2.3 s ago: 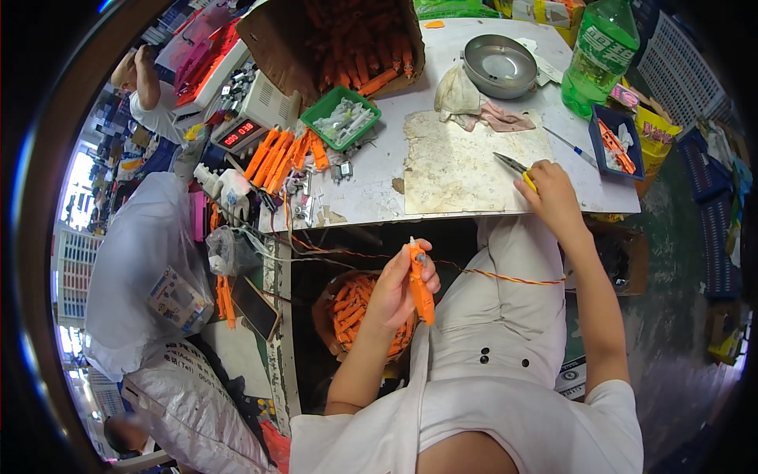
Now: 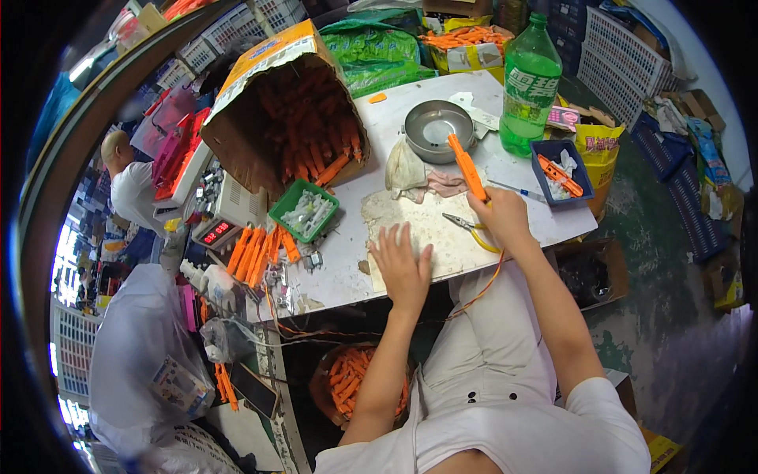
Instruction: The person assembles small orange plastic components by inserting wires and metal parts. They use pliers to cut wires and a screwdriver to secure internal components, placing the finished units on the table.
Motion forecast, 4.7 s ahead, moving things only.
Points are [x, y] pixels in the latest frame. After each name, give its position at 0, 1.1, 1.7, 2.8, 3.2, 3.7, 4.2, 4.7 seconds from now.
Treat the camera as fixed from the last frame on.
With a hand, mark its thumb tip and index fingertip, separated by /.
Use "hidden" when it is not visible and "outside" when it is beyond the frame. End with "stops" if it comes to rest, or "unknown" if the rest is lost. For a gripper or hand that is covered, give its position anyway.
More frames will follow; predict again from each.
orange plastic pen-shaped unit: hidden hidden hidden hidden [414, 191] [441, 227] [455, 209] [470, 162]
yellow plug on twisted orange wire: [503, 243] [501, 213] [502, 199] [492, 324] [511, 269] [479, 280] [490, 254] [501, 208]
left hand: [431, 246]/[407, 223] [429, 249]/[423, 237] [433, 246]/[428, 235] [344, 167]/[341, 163] [423, 206]/[427, 198] [457, 268]/[460, 266] [441, 254]/[464, 240] [416, 246]/[402, 227]
right hand: [470, 199]/[482, 204] [467, 190]/[482, 195] [479, 165]/[478, 185] [457, 331]/[463, 332] [478, 267]/[494, 268] [455, 281]/[479, 270] [462, 249]/[476, 244] [471, 186]/[486, 190]

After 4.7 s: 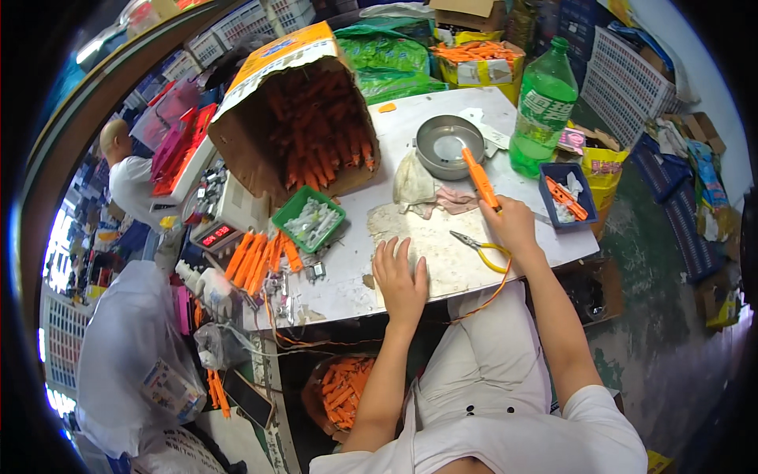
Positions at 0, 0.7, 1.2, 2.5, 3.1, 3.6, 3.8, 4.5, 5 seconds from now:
yellow-handled pliers: [480, 248] [480, 248] [480, 248] [480, 248] [468, 259] [476, 242] [481, 264] [472, 304] [508, 261]
orange plastic pen-shaped unit: [481, 180] [477, 180] [476, 180] [370, 276] [405, 310] [419, 314] [417, 324] [424, 313] [400, 310]
yellow plug on twisted orange wire: [507, 228] [504, 224] [503, 224] [537, 316] hidden hidden hidden hidden [534, 315]
small white plastic tip: hidden hidden hidden [346, 239] [409, 280] [427, 291] [427, 302] [437, 303] [477, 236]
left hand: [423, 262]/[410, 242] [427, 265]/[421, 248] [428, 265]/[422, 250] [367, 262]/[374, 254] [407, 289]/[420, 283] [420, 297]/[435, 290] [421, 306]/[437, 303] [430, 312]/[433, 305] [404, 312]/[408, 302]
right hand: [481, 205]/[494, 209] [478, 204]/[490, 211] [477, 205]/[490, 212] [533, 293]/[543, 282] [469, 253]/[481, 249] [475, 251]/[485, 249] [475, 277]/[480, 283] [473, 316]/[488, 306] [501, 269]/[510, 266]

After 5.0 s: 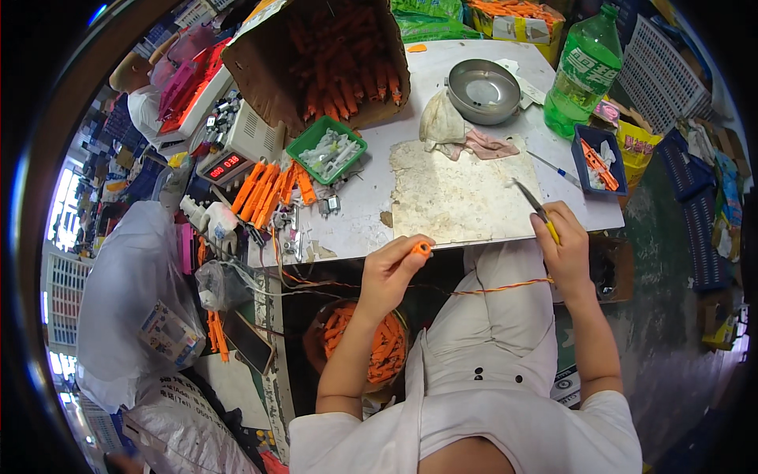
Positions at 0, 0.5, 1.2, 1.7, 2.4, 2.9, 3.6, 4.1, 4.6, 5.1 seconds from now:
yellow-handled pliers: [541, 213] [515, 198] [482, 240] [530, 202] [612, 192] [525, 182] stops
orange plastic pen-shaped unit: [420, 251] [423, 281] [420, 248] [393, 234] [383, 181] [357, 226] [363, 261] [367, 281] [367, 284] [360, 281]
left hand: [425, 254]/[430, 244] [430, 289]/[437, 268] [436, 255]/[433, 236] [420, 236]/[421, 221] [419, 212]/[430, 197] [361, 228]/[360, 213] unknown
right hand: [531, 221]/[540, 221] [518, 208]/[529, 206] [495, 254]/[508, 241] [536, 217]/[553, 210] [605, 193]/[612, 197] [526, 189]/[533, 184] [345, 174]/[341, 168] [359, 181]/[359, 179] [357, 181]/[358, 182] [353, 216]/[357, 214]

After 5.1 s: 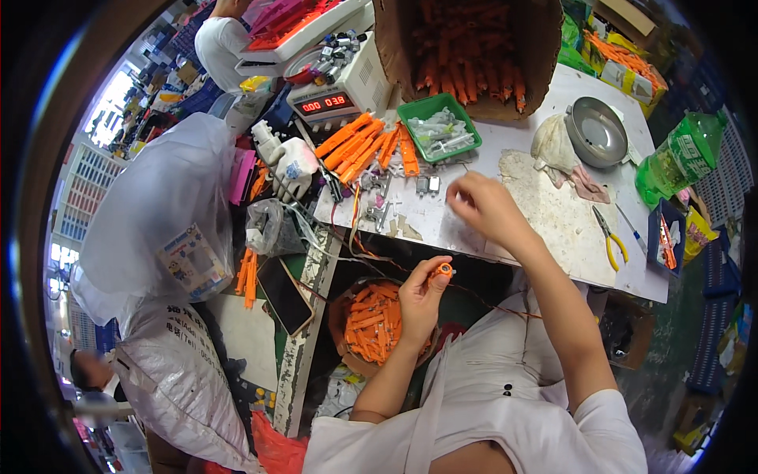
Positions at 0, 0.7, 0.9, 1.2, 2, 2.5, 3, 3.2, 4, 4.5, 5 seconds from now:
yellow-handled pliers: [610, 237] [610, 237] [610, 237] [610, 237] [610, 237] [610, 237] [610, 237] [610, 237] [608, 234] [553, 301] [541, 305]
orange plastic pen-shaped unit: [442, 271] [483, 288] [505, 299] [510, 301] [512, 300] [513, 304] [515, 308] [496, 309] [505, 281] [512, 279] [511, 287]
left hand: [449, 271]/[450, 258] [496, 296]/[495, 278] [512, 307]/[515, 289] [520, 312]/[522, 294] [518, 309]/[523, 295] [524, 313]/[526, 296] [527, 312]/[526, 300] [529, 315]/[529, 305] [515, 283]/[515, 266] [518, 281]/[520, 265] [520, 289]/[518, 276]
right hand: [456, 204]/[460, 203] [517, 300]/[506, 288] [535, 309]/[528, 296] [544, 303]/[535, 297] [564, 270]/[564, 262] [547, 317]/[543, 299] [547, 318]/[546, 308] [543, 322]/[545, 319] [603, 236]/[613, 239] [545, 308]/[548, 306] [529, 320]/[544, 319]

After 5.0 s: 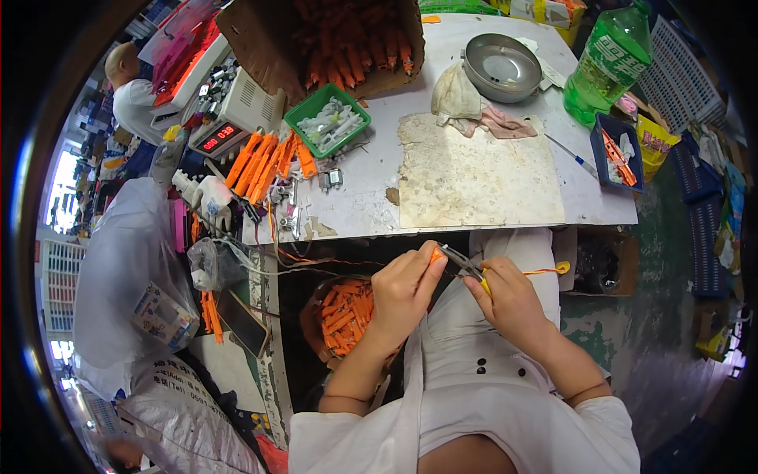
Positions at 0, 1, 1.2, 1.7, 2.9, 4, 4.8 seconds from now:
yellow-handled pliers: [471, 269] [529, 177] stops
orange plastic pen-shaped unit: [431, 260] [446, 278] [479, 267] [478, 225] [525, 115] [528, 105] hidden
yellow plug on twisted orange wire: [563, 268] [563, 268] [560, 265] [524, 275] [547, 157] [545, 148] [507, 282]
left hand: [441, 259]/[436, 246] [438, 282]/[447, 256] [482, 276]/[486, 248] [495, 243]/[475, 203] [478, 187]/[465, 161] [482, 186]/[477, 164] [374, 68]/[367, 57]
right hand: [466, 287]/[484, 281] [589, 257]/[587, 256] [571, 252]/[572, 252] [484, 282]/[509, 259] [521, 141]/[530, 149] [526, 133]/[532, 138] [470, 283]/[478, 285]

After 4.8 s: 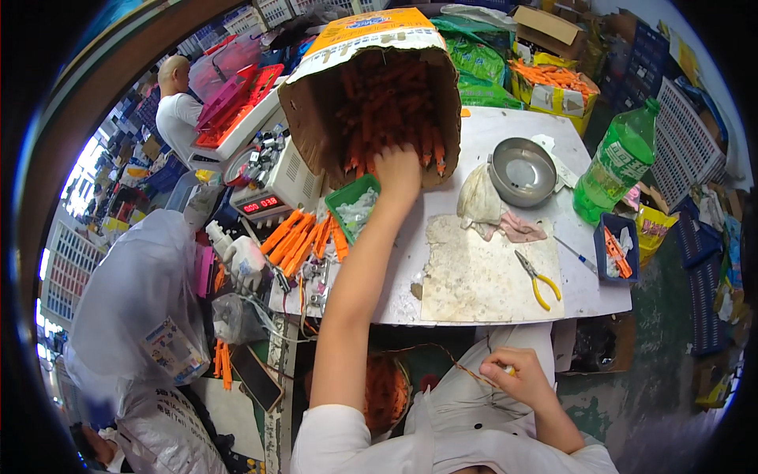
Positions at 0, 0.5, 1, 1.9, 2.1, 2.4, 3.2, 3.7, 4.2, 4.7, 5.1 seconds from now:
blue-handled screwdriver: [577, 255] [577, 255] [577, 255] [577, 255] [577, 255] [577, 255] [577, 252] [521, 313] [524, 334] [526, 335] [513, 354]
orange plastic pen-shaped unit: hidden hidden [498, 261] [496, 282] [492, 287] [465, 283] [461, 334] [474, 337] [475, 348] [475, 354] [475, 333]
yellow plug on twisted orange wire: [509, 371] [505, 365] [522, 308] [516, 326] [514, 332] [556, 352] hidden hidden hidden hidden hidden
left hand: [410, 161]/[405, 148] [393, 144]/[390, 141] [499, 267]/[498, 234] [510, 287]/[502, 256] [499, 286]/[495, 262] [466, 278]/[468, 268] [466, 335]/[466, 316] [481, 342]/[481, 317] [482, 355]/[488, 328] [480, 356]/[485, 333] [480, 338]/[482, 311]
right hand: [478, 370]/[483, 371] [478, 366]/[482, 364] [494, 300]/[512, 293] [493, 320]/[511, 311] [491, 332]/[509, 317] [557, 328]/[545, 334] [579, 255]/[581, 245] [524, 323]/[521, 319] [530, 339]/[520, 336] [528, 348]/[524, 337] [522, 364]/[512, 360]

